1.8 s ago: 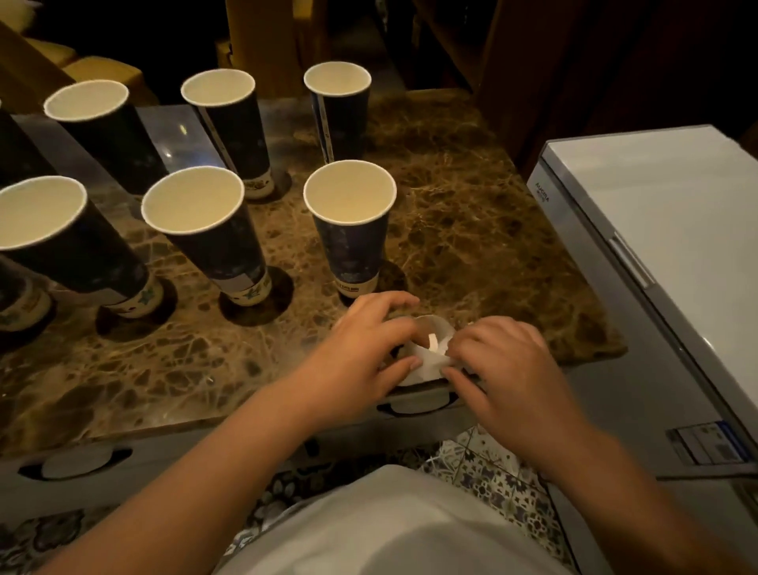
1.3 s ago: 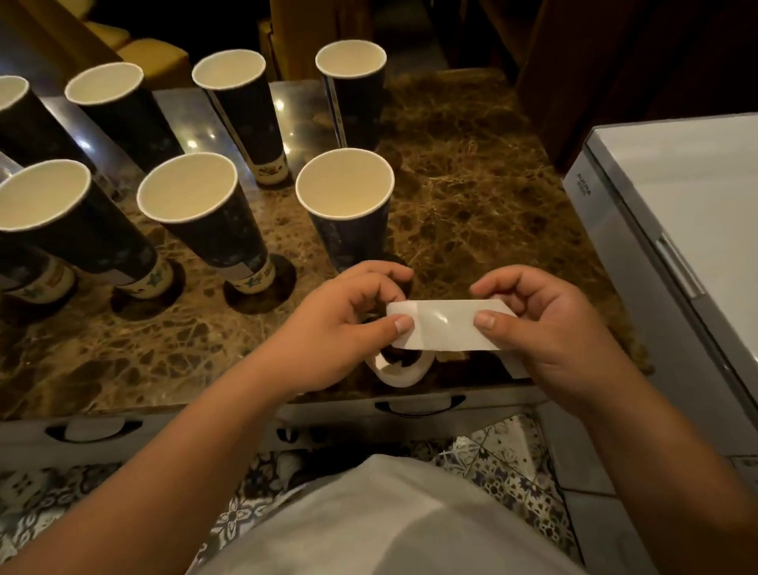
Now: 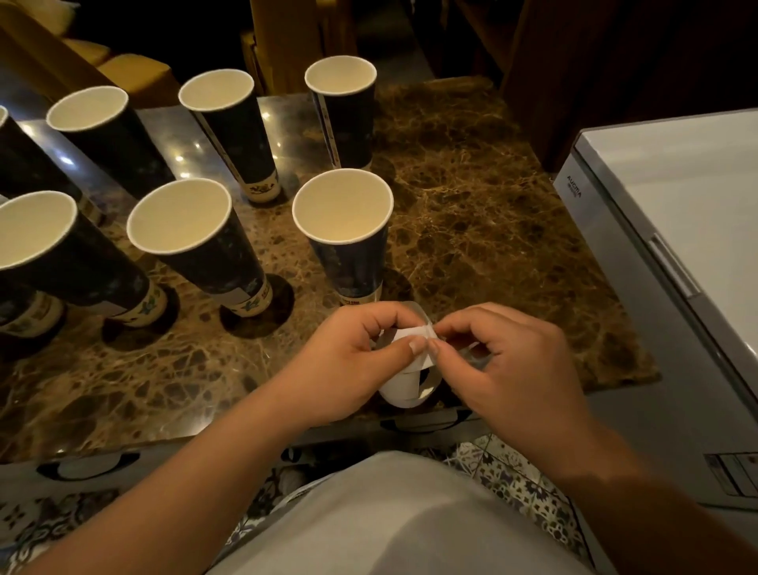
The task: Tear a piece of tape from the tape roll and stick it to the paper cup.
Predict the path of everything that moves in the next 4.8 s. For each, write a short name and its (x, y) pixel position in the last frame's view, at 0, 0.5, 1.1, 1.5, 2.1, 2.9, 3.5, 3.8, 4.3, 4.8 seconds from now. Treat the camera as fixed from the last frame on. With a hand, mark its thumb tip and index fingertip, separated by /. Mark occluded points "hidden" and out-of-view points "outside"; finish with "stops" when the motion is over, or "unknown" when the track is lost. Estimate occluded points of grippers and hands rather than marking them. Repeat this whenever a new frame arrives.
blue paper cup: (348, 235) (348, 235) (348, 235) (348, 235) (348, 235) (348, 233) (353, 232) (360, 244) (367, 249) (369, 168)
small white piece of tape: hidden (428, 333) (450, 303) (428, 313) (414, 332) (419, 324) (408, 280) (399, 293) (398, 302) (379, 249)
left hand: (419, 339)/(437, 340) (412, 332)/(427, 336) (431, 300)/(427, 318) (407, 309)/(417, 334) (393, 330)/(401, 337) (381, 282)/(345, 235) (368, 274)/(365, 242) (375, 286)/(369, 252) (385, 322)/(372, 254) (367, 239)/(345, 175)
right hand: (431, 336)/(431, 332) (447, 328)/(440, 337) (485, 299)/(479, 292) (444, 325)/(448, 308) (427, 330)/(426, 323) (431, 324)/(427, 316) (401, 270)/(410, 274) (390, 283)/(402, 283) (399, 308)/(421, 268) (387, 242)/(395, 180)

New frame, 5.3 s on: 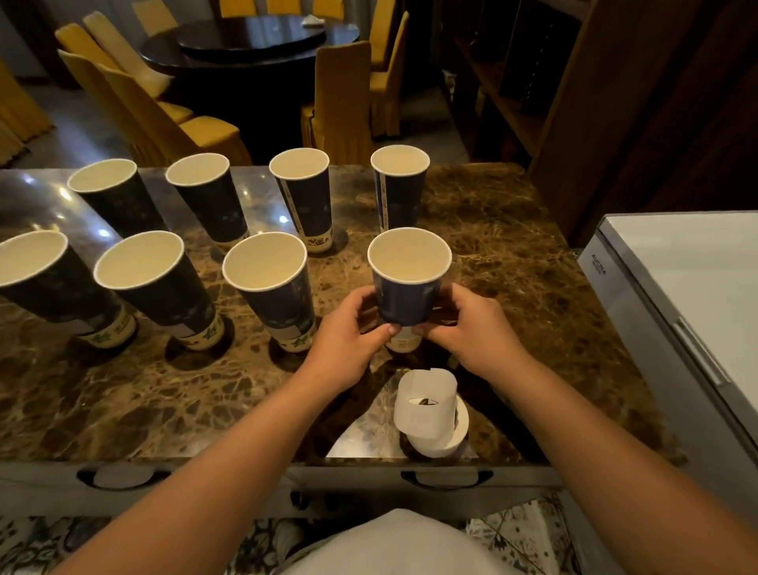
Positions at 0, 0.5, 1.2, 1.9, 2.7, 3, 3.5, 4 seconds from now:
white tape roll with backing strip: (431, 415) (431, 415) (442, 426) (443, 426) (436, 432) (439, 429) (452, 430) (444, 440)
small white piece of tape: hidden hidden hidden hidden hidden (452, 402) (488, 386) (445, 406)
left hand: (396, 326)/(381, 283) (369, 362)/(377, 322) (429, 404)/(432, 403) (438, 398)/(450, 400) (445, 409)/(455, 410) (438, 404)/(448, 405) (443, 382)/(442, 390) (428, 398)/(434, 425)
right hand: (414, 326)/(422, 290) (448, 338)/(445, 318) (497, 392)/(497, 398) (507, 383)/(518, 347) (444, 417)/(449, 409) (466, 405)/(465, 417) (511, 387)/(504, 398) (455, 431)/(459, 408)

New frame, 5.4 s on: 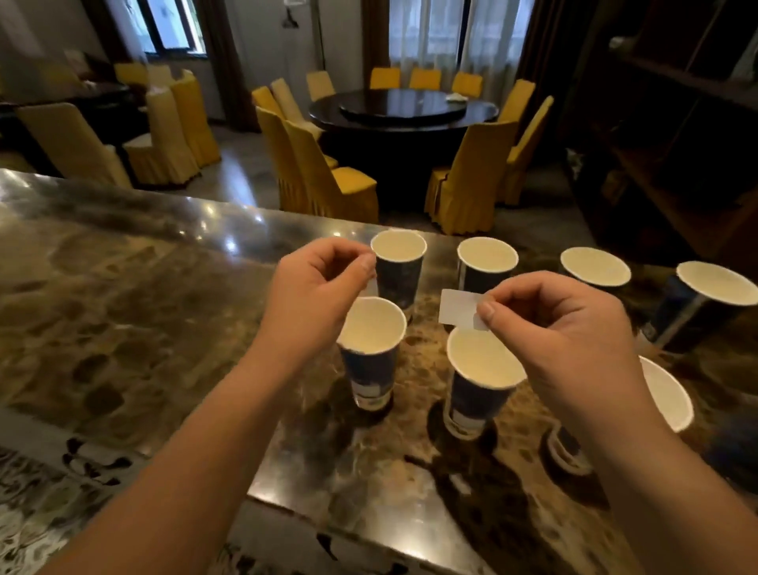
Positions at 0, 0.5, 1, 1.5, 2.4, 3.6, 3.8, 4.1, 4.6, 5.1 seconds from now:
blue paper cup: (398, 267) (400, 266) (418, 185) (436, 216) (431, 207) (393, 262) (395, 270) stops
small white piece of tape: (462, 309) (427, 286) (451, 210) (464, 228) (454, 234) (389, 295) (392, 304) (394, 305) (415, 313) (445, 326)
left hand: (369, 258)/(377, 256) (405, 280)/(381, 219) (420, 158)/(405, 139) (425, 165)/(463, 204) (440, 236)/(429, 189) (385, 289)/(383, 246) (386, 299)/(385, 256) (388, 300)/(382, 257) (376, 266)/(363, 203) (566, 454)/(561, 320)
right hand: (480, 304)/(481, 303) (427, 270)/(423, 267) (453, 196)/(448, 196) (458, 217)/(470, 215) (448, 213)/(489, 185) (389, 245)/(415, 240) (390, 260)/(415, 258) (390, 262)/(413, 254) (389, 279)/(410, 206) (564, 497)/(629, 377)

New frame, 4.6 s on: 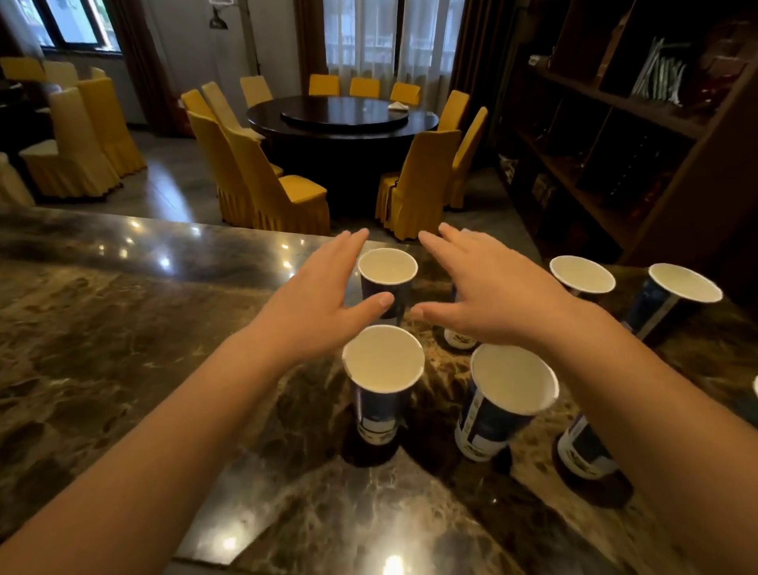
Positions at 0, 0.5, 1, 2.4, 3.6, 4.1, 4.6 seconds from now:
left hand: (392, 293)/(367, 224) (654, 488)/(607, 342) outside outside outside outside outside
right hand: (407, 306)/(417, 225) (657, 534)/(679, 393) outside outside outside outside outside

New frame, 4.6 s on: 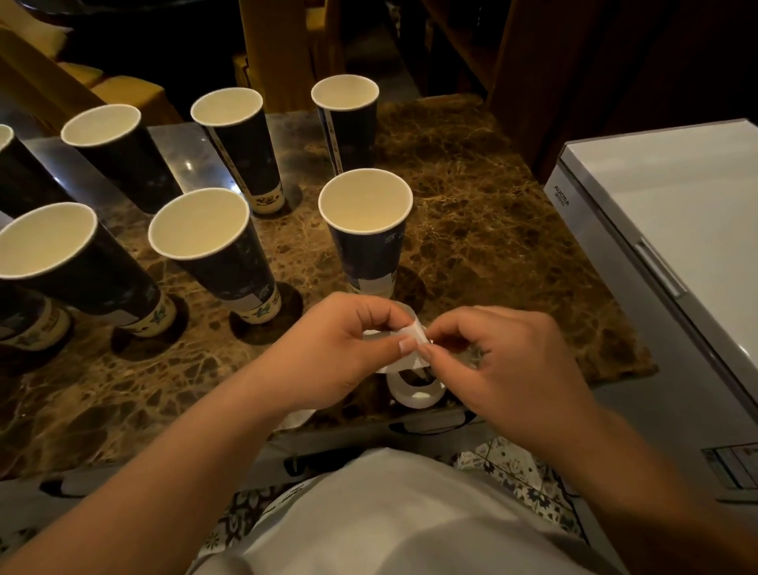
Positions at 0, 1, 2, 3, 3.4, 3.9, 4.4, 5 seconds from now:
white tape roll with backing strip: (415, 377) (418, 361) stops
blue paper cup: (122, 154) (122, 154) (122, 154) (63, 46) outside outside outside outside
small white piece of tape: hidden (436, 309) (218, 219) (54, 51) outside (8, 9) (77, 47) (83, 66)
left hand: (414, 339)/(432, 344) (426, 299)/(431, 333) (67, 178)/(73, 193) outside outside outside outside outside
right hand: (416, 343)/(418, 338) (460, 315)/(458, 307) (191, 206)/(171, 201) (3, 14)/outside outside outside outside outside

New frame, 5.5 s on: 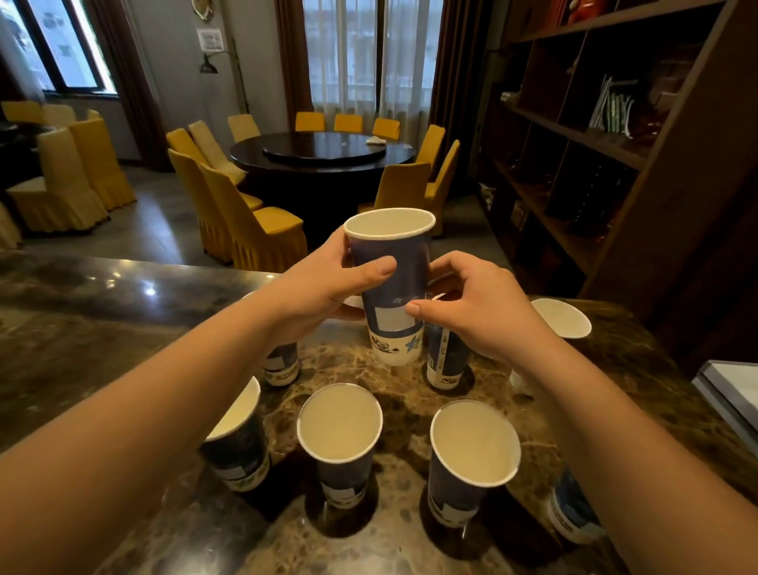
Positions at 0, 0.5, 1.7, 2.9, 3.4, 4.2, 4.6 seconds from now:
blue paper cup: (392, 285) (371, 316) (390, 345) stops
small white piece of tape: (394, 318) (373, 348) hidden (429, 395) stops
left hand: (411, 267)/(390, 229) (385, 308)/(364, 264) (485, 412)/(463, 291) outside outside outside outside
right hand: (402, 298)/(419, 268) (378, 300)/(391, 276) (509, 456)/(495, 342) outside outside outside outside

